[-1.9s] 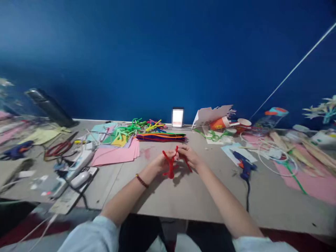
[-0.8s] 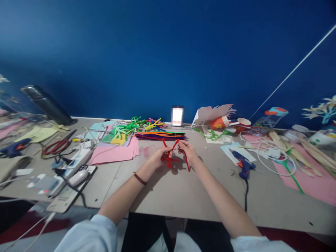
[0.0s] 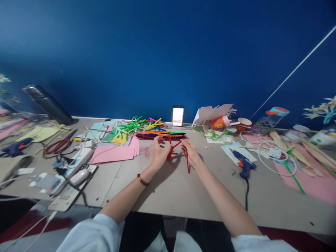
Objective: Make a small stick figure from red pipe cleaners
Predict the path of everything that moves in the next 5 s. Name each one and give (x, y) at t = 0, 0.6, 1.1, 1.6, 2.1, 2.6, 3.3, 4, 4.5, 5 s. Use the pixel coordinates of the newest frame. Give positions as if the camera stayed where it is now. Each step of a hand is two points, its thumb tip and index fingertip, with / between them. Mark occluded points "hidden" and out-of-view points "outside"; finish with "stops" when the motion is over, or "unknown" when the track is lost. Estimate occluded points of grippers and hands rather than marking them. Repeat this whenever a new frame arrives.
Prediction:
red pipe cleaner stick figure: (171, 149) (174, 153) (168, 158) (174, 159) (177, 147) (173, 161) (175, 165) (179, 148) stops
left hand: (171, 144)/(164, 138) (174, 148)/(175, 149) (177, 146)/(176, 150) (176, 147)/(179, 150) (174, 147)/(174, 143) (178, 151)/(177, 153) (178, 155)/(178, 159) (178, 152)/(178, 151) stops
right hand: (181, 141)/(182, 141) (176, 144)/(177, 145) (178, 144)/(178, 144) (179, 144)/(179, 146) (179, 141)/(181, 144) (178, 147)/(178, 148) (178, 149)/(177, 151) (182, 141)/(182, 141) (184, 144)/(183, 142) (184, 144)/(183, 142)

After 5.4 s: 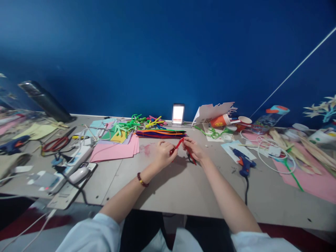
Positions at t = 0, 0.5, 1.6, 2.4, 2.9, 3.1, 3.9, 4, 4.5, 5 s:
red pipe cleaner stick figure: (178, 146) (172, 146) (172, 146) (170, 153) (172, 161) (172, 161) (171, 146) (171, 145) (172, 161) (172, 165)
left hand: (177, 150)/(176, 153) (175, 145)/(176, 145) (176, 146)/(172, 136) (174, 143)/(173, 144) (178, 147)/(175, 151) (177, 148)/(175, 151) (173, 144)/(174, 144) (174, 144)/(175, 144) (177, 148)/(177, 152) (178, 150)/(179, 154)
right hand: (183, 142)/(183, 140) (178, 143)/(177, 142) (180, 139)/(180, 141) (175, 142)/(175, 142) (177, 143)/(176, 145) (177, 143)/(174, 143) (177, 142)/(175, 143) (176, 143)/(174, 143) (178, 145)/(177, 146) (178, 146)/(178, 149)

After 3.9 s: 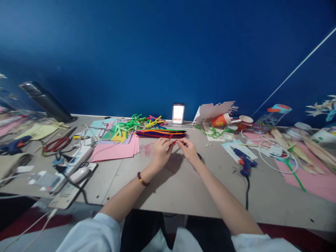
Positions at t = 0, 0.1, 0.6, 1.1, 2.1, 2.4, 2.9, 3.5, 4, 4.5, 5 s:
red pipe cleaner stick figure: (171, 146) (171, 144) (172, 160) (173, 164) (176, 151) (170, 157) (170, 163) (171, 151) (171, 151) (172, 161) (172, 156)
left hand: (174, 144)/(175, 143) (174, 144)/(176, 143) (177, 148)/(177, 152) (178, 149)/(179, 154) (177, 147)/(176, 148) (176, 145)/(176, 150) (178, 149)/(176, 156) (173, 144)/(168, 134) (175, 145)/(175, 147) (177, 147)/(177, 153) (178, 146)/(174, 142)
right hand: (177, 141)/(175, 143) (176, 142)/(175, 142) (179, 144)/(178, 146) (178, 145)/(178, 148) (178, 140)/(179, 144) (177, 143)/(176, 143) (178, 145)/(178, 146) (180, 138)/(183, 143) (177, 141)/(176, 143) (178, 144)/(176, 145) (178, 141)/(178, 143)

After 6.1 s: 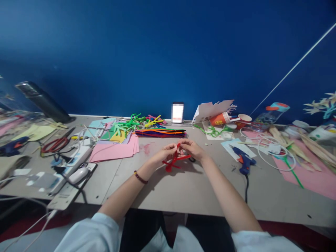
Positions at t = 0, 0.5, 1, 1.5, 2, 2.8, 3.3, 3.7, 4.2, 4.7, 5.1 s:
red pipe cleaner stick figure: (173, 160) (174, 162) (176, 153) (177, 153) (176, 153) (176, 154) (175, 154) (173, 157) (171, 158) (171, 154) (167, 152)
small black-handled scissors: (192, 159) (192, 159) (192, 159) (192, 159) (192, 159) (192, 159) (192, 159) (192, 159) (192, 159) (192, 159) (188, 151)
left hand: (178, 149)/(177, 151) (179, 148)/(180, 150) (184, 153)/(184, 154) (179, 145)/(180, 152) (180, 147)/(179, 152) (179, 147)/(180, 152) (178, 145)/(175, 145) (177, 145)/(177, 147) (176, 145)/(175, 147) (174, 142)/(173, 143) (170, 139)/(169, 140)
right hand: (180, 145)/(178, 147) (179, 144)/(177, 143) (181, 140)/(181, 139) (183, 140)/(183, 138) (183, 140)/(182, 139) (182, 139)/(182, 139) (179, 140)/(177, 141) (178, 141)/(177, 142) (177, 141)/(176, 142) (190, 144)/(189, 141) (188, 153)/(193, 154)

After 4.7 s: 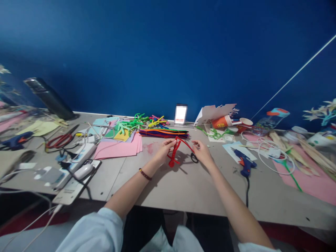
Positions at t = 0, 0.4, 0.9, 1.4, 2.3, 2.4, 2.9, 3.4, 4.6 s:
red pipe cleaner stick figure: (174, 154) (171, 152) (170, 150) (171, 151) (180, 158) (181, 159) (182, 160) stops
small black-handled scissors: (193, 156) (192, 151) (194, 153) (195, 147) (189, 147) (189, 147) (188, 148) stops
left hand: (178, 142)/(177, 143) (174, 139)/(172, 140) (172, 137)/(171, 139) (172, 138)/(173, 139) (182, 144)/(182, 147) stops
right hand: (193, 145)/(192, 142) (190, 154)/(195, 154) (196, 158)/(200, 158) (189, 151)/(192, 148) (187, 152)/(190, 150) (188, 153)/(189, 150) (188, 154)/(188, 152) (188, 155)/(186, 154) (189, 156)/(189, 158)

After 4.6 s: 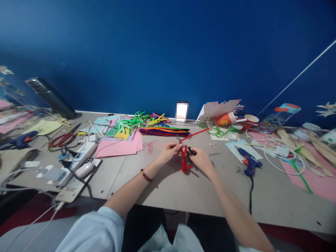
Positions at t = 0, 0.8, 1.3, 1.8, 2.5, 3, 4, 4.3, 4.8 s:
small black-handled scissors: (187, 149) (188, 150) (187, 149) (187, 149) (187, 149) (187, 149) (190, 149) (188, 153) (188, 157)
right hand: (189, 154)/(190, 157) (186, 155)/(187, 157) (186, 155)/(188, 158) (187, 154)/(190, 157) (187, 154)/(190, 158) (186, 154)/(190, 158) (188, 151)/(191, 153) (188, 155)/(190, 154) (188, 147)/(187, 145)

